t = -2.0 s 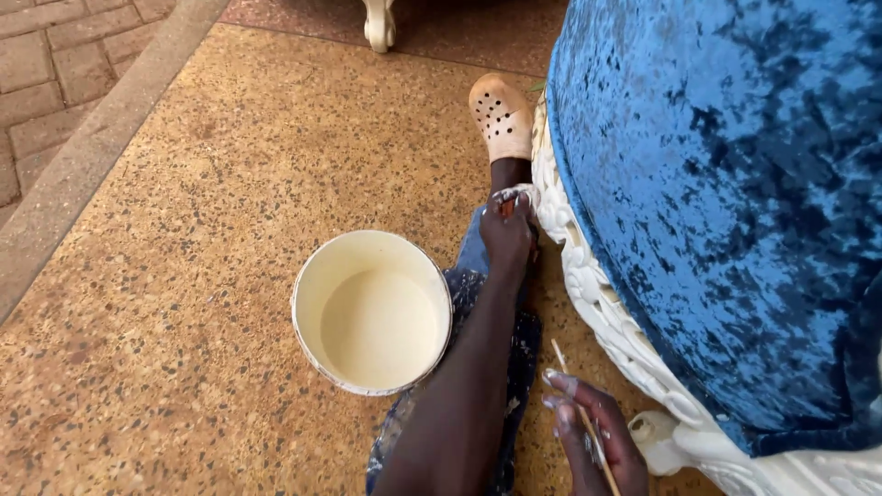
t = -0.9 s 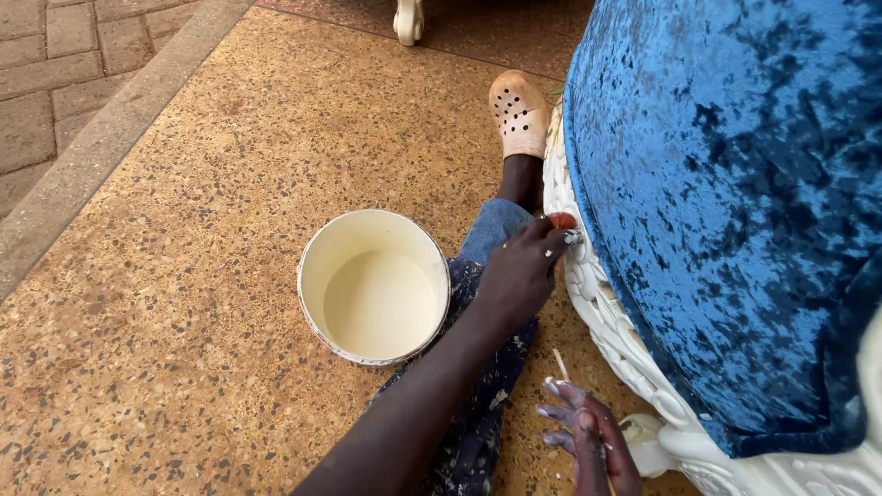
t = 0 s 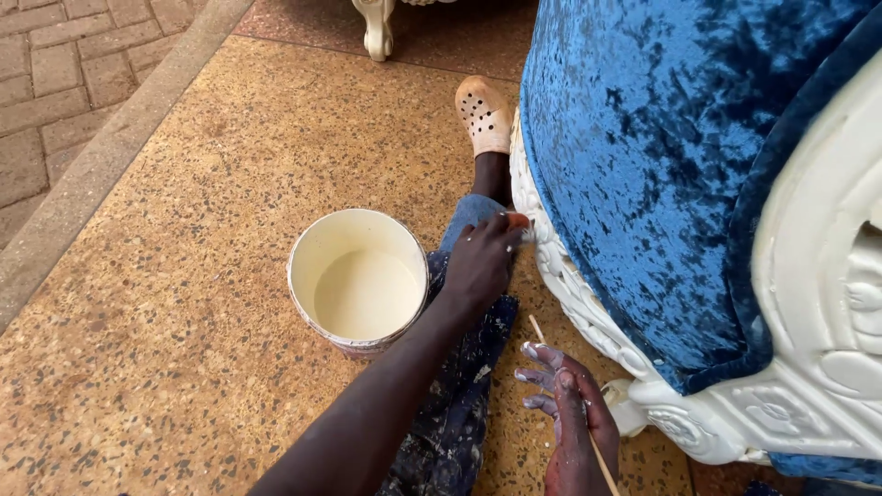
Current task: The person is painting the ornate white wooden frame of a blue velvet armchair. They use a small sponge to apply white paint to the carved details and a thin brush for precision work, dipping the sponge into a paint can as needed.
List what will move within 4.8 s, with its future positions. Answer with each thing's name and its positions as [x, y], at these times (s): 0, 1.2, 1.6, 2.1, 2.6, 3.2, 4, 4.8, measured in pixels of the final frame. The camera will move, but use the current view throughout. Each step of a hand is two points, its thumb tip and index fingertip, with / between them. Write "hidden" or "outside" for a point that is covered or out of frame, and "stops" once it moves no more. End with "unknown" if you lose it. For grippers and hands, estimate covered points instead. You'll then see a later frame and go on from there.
paint-soaked orange sponge: [518, 223] [512, 193] [485, 192] [497, 194] [532, 265] [538, 259] [530, 326] [562, 260]
thin wooden paintbrush: [582, 420] [591, 426] [599, 424] [589, 424] [603, 455] outside outside outside
left hand: [519, 247]/[524, 234] [520, 226]/[526, 199] [486, 216]/[493, 194] [505, 202]/[499, 192] [544, 271]/[543, 264] [539, 270]/[537, 257] [531, 301]/[522, 318] [545, 290]/[564, 275]
right hand: [566, 379]/[541, 355] [567, 382]/[550, 358] [578, 385]/[558, 362] [567, 380]/[549, 358] [593, 413]/[565, 387] [598, 421]/[559, 387] [610, 448]/[570, 405] [596, 431]/[561, 399]

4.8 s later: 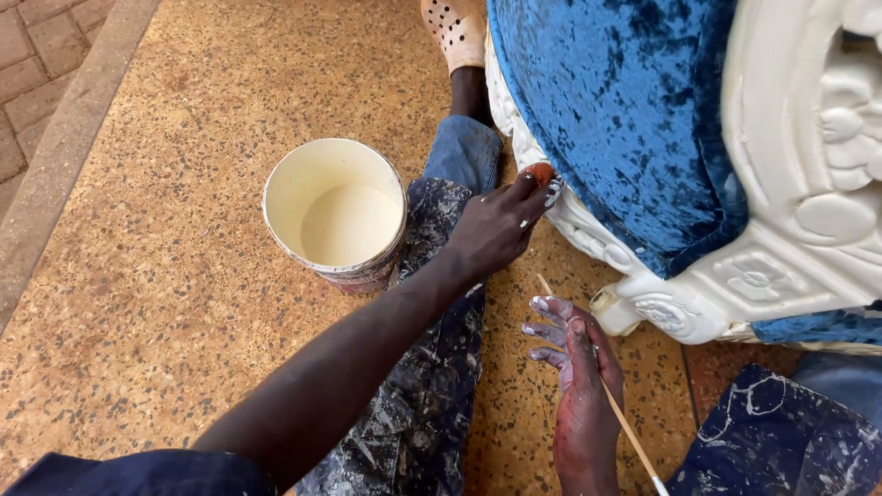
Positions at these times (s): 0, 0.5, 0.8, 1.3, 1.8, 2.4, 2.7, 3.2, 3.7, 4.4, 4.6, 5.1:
paint-soaked orange sponge: [542, 178] [525, 193] [547, 223] [551, 210] [534, 206] [512, 230] [540, 279] [567, 237] [557, 235] [540, 248] [517, 219] [547, 246]
thin wooden paintbrush: [608, 393] [626, 399] [642, 406] [657, 424] [665, 431] [672, 421] [662, 421] [663, 429] [683, 439] [671, 427] [679, 428] [684, 431]
left hand: [528, 210]/[545, 193] [540, 195]/[531, 186] [555, 238]/[554, 226] [555, 234]/[561, 204] [543, 229]/[543, 203] [523, 226]/[524, 237] [552, 283]/[552, 279] [566, 261]/[566, 245] [569, 249]/[561, 227] [551, 244]/[548, 249] [528, 210]/[520, 206] [552, 245]/[552, 253]
right hand: [581, 325]/[548, 304] [601, 336]/[572, 309] [618, 343]/[587, 316] [630, 350]/[596, 319] [638, 357]/[604, 328] [645, 356]/[618, 329] [639, 362]/[614, 338] [637, 360]/[608, 333] [657, 369]/[629, 334] [644, 358]/[617, 330] [651, 365]/[628, 338] [660, 370]/[630, 342]

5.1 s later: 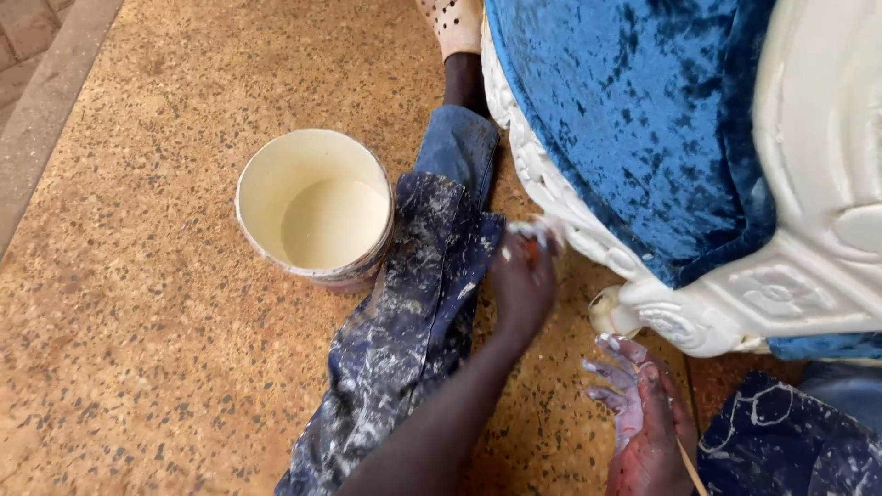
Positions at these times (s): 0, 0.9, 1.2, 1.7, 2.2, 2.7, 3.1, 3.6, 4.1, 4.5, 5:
paint-soaked orange sponge: [537, 240] [504, 211] [588, 280] [574, 239] [598, 266] [573, 282] [628, 285] [577, 302] [560, 284] [635, 339] [613, 345]
thin wooden paintbrush: [675, 438] [673, 442] [671, 448] [676, 463] [702, 483] outside outside outside [737, 485] [703, 466] outside
left hand: [542, 240]/[543, 248] [515, 212]/[506, 214] [599, 289]/[604, 296] [589, 248]/[582, 217] [596, 301]/[613, 273] [580, 304]/[579, 280] [631, 323]/[645, 283] [591, 306]/[585, 289] [566, 299]/[557, 291] [647, 354]/[636, 342] [593, 326]/[608, 334]
right hand: [652, 374]/[621, 343] [657, 401]/[637, 371] [655, 399]/[630, 369] [658, 401]/[631, 368] [680, 416]/[666, 386] [702, 432]/[685, 399] [736, 460]/[706, 415] [740, 475]/[710, 428] [743, 457]/[716, 423] [729, 465]/[687, 422] outside/[717, 452]

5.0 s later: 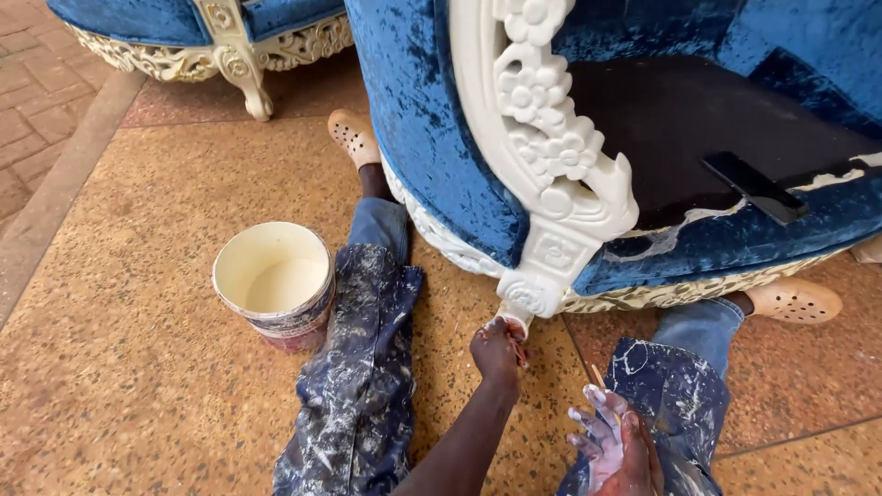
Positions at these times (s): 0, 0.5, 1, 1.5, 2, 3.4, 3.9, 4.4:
paint-soaked orange sponge: [514, 332] [510, 336] [541, 352] [526, 341] [489, 348] [507, 331] [465, 334] [497, 332]
thin wooden paintbrush: [627, 434] [641, 451] [668, 473] [673, 485] [663, 482] [629, 455] [637, 453] [640, 451]
left hand: [497, 321]/[509, 325] [493, 326]/[504, 329] [524, 342]/[540, 341] [515, 330]/[523, 326] [481, 337]/[490, 354] [496, 314]/[503, 316] [446, 323]/[459, 322] [484, 319]/[490, 323]
right hand: [634, 419]/[609, 398] [647, 435]/[622, 416] [662, 430]/[637, 407] [666, 447]/[643, 423] [646, 419]/[622, 396] [616, 408]/[596, 388] [625, 405]/[606, 383] [629, 406]/[607, 384]

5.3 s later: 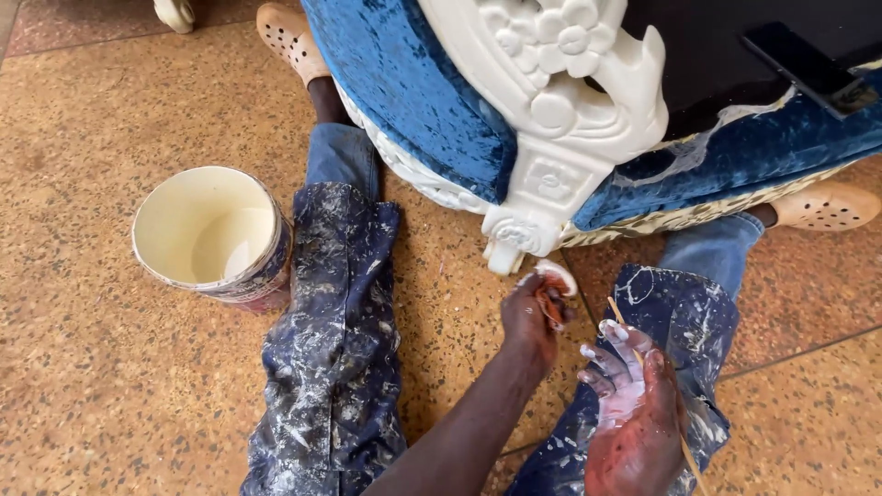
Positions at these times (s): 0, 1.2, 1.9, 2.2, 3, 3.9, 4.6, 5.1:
paint-soaked orange sponge: [553, 288] [494, 260] [480, 335] [457, 338] [448, 356] outside outside [555, 9]
thin wooden paintbrush: [667, 413] [662, 419] [611, 374] [600, 391] [623, 439] [754, 349] [684, 325] [708, 348]
left hand: [534, 278]/[550, 276] [478, 245]/[488, 249] [480, 327]/[483, 327] [469, 343]/[469, 338] [462, 367]/[458, 343] outside outside [558, 51]/outside
right hand: [657, 364]/[629, 336] [642, 361]/[620, 334] [605, 341]/[579, 318] [609, 343]/[549, 312] [587, 376]/[562, 339] [706, 253]/[672, 195] [661, 266]/[630, 224] [685, 284]/[658, 241]

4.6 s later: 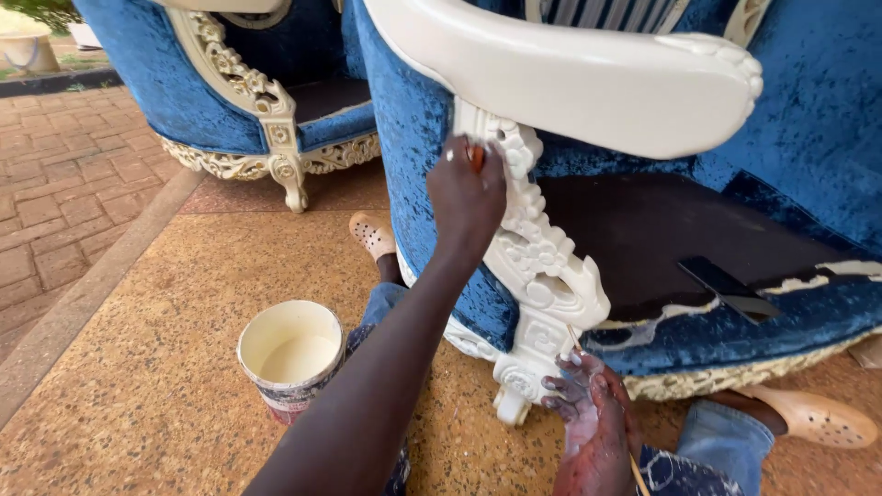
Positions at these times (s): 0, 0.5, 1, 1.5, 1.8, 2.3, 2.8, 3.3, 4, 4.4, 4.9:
paint-soaked orange sponge: [480, 154] [524, 225] [537, 244] [563, 241] [521, 221] [493, 238] [517, 258] [479, 230] [528, 305] [497, 248] [513, 284]
thin wooden paintbrush: [620, 435] [634, 451] [625, 468] [638, 478] [640, 477] [629, 488] outside [635, 491] [638, 491] outside outside
left hand: [493, 150]/[476, 146] [527, 244]/[523, 212] [545, 261]/[538, 227] [572, 249]/[558, 231] [529, 248]/[524, 215] [510, 236]/[502, 233] [532, 257]/[520, 243] [482, 222]/[479, 228] [530, 296]/[541, 306] [501, 237]/[499, 246] [525, 284]/[512, 267]
right hand: [598, 384]/[581, 356] [612, 396]/[597, 367] [603, 407]/[591, 378] [615, 420]/[599, 391] [620, 421]/[604, 391] [611, 433]/[590, 406] [635, 444]/[619, 416] [615, 439]/[605, 413] [620, 441]/[606, 412] [632, 450]/[618, 416] [653, 470]/[643, 441]

